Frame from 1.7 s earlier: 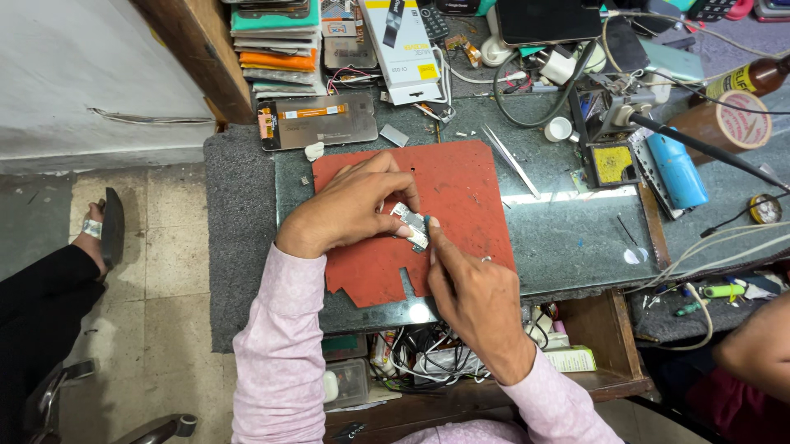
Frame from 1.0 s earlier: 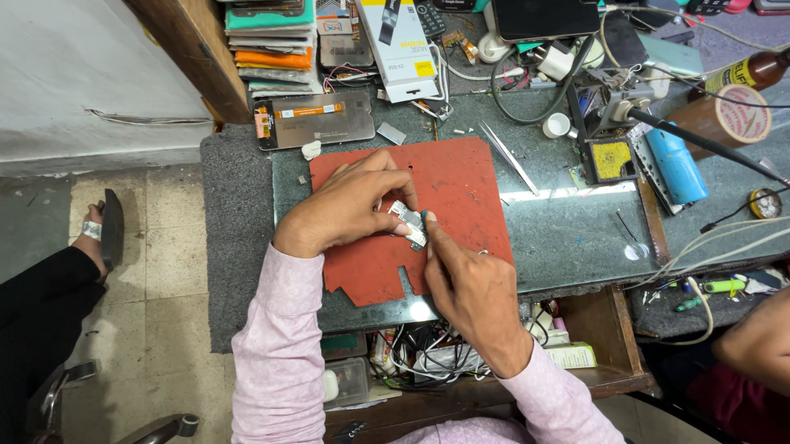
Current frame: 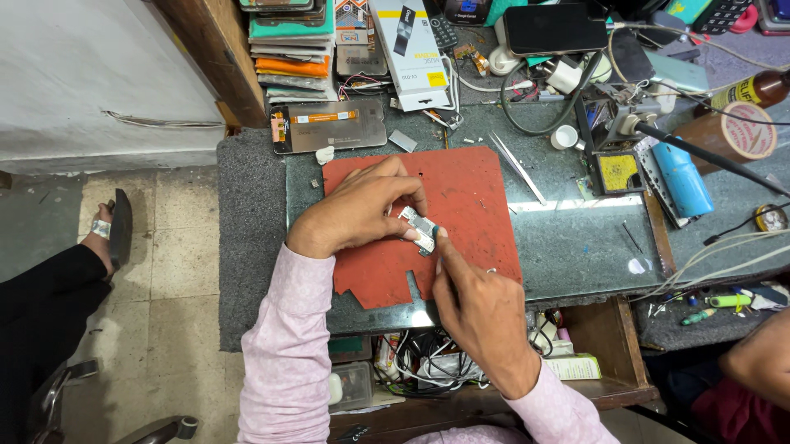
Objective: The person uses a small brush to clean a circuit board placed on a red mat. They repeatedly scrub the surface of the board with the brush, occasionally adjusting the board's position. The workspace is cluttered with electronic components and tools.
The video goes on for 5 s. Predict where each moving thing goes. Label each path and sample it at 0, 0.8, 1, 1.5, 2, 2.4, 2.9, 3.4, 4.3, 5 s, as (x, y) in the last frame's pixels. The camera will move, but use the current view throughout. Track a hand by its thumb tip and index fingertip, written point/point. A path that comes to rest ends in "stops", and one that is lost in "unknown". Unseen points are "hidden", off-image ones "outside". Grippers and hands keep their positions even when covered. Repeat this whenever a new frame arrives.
small circuit board: (420, 229) (421, 228) (421, 227) (421, 229) (426, 221) (436, 226) (444, 221) stops
small blue and green brush: (437, 233) (438, 230) (437, 232) (437, 232) (506, 194) (489, 192) (480, 204) (473, 199) (466, 204) (459, 197)
left hand: (416, 241)/(415, 212) (418, 239)/(417, 213) (418, 239)/(419, 212) (417, 239)/(417, 211) (432, 227)/(421, 183) (449, 252)/(420, 199) (449, 249)/(449, 185) (443, 246)/(447, 187) (438, 243)/(448, 202) (440, 242)/(444, 195)
right hand: (439, 269)/(441, 232) (441, 269)/(443, 231) (441, 270)/(443, 231) (443, 269)/(440, 230) (509, 210)/(508, 173) (501, 198)/(492, 189) (492, 208)/(488, 198) (501, 211)/(481, 194) (499, 219)/(469, 202) (490, 219)/(468, 194)

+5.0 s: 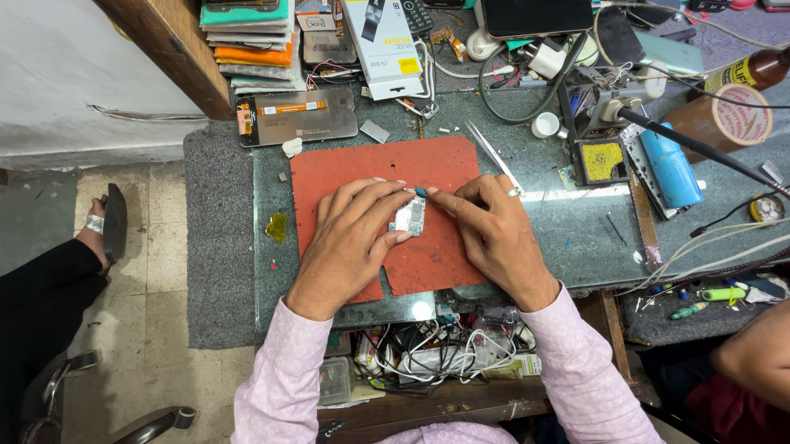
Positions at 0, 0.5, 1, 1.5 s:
small blue and green brush: (425, 194) (442, 211) stops
left hand: (406, 241)/(408, 192) (392, 232)/(409, 188) (386, 229)/(406, 191) (385, 230)/(405, 190)
right hand: (458, 216)/(433, 191) (444, 222)/(431, 195) stops

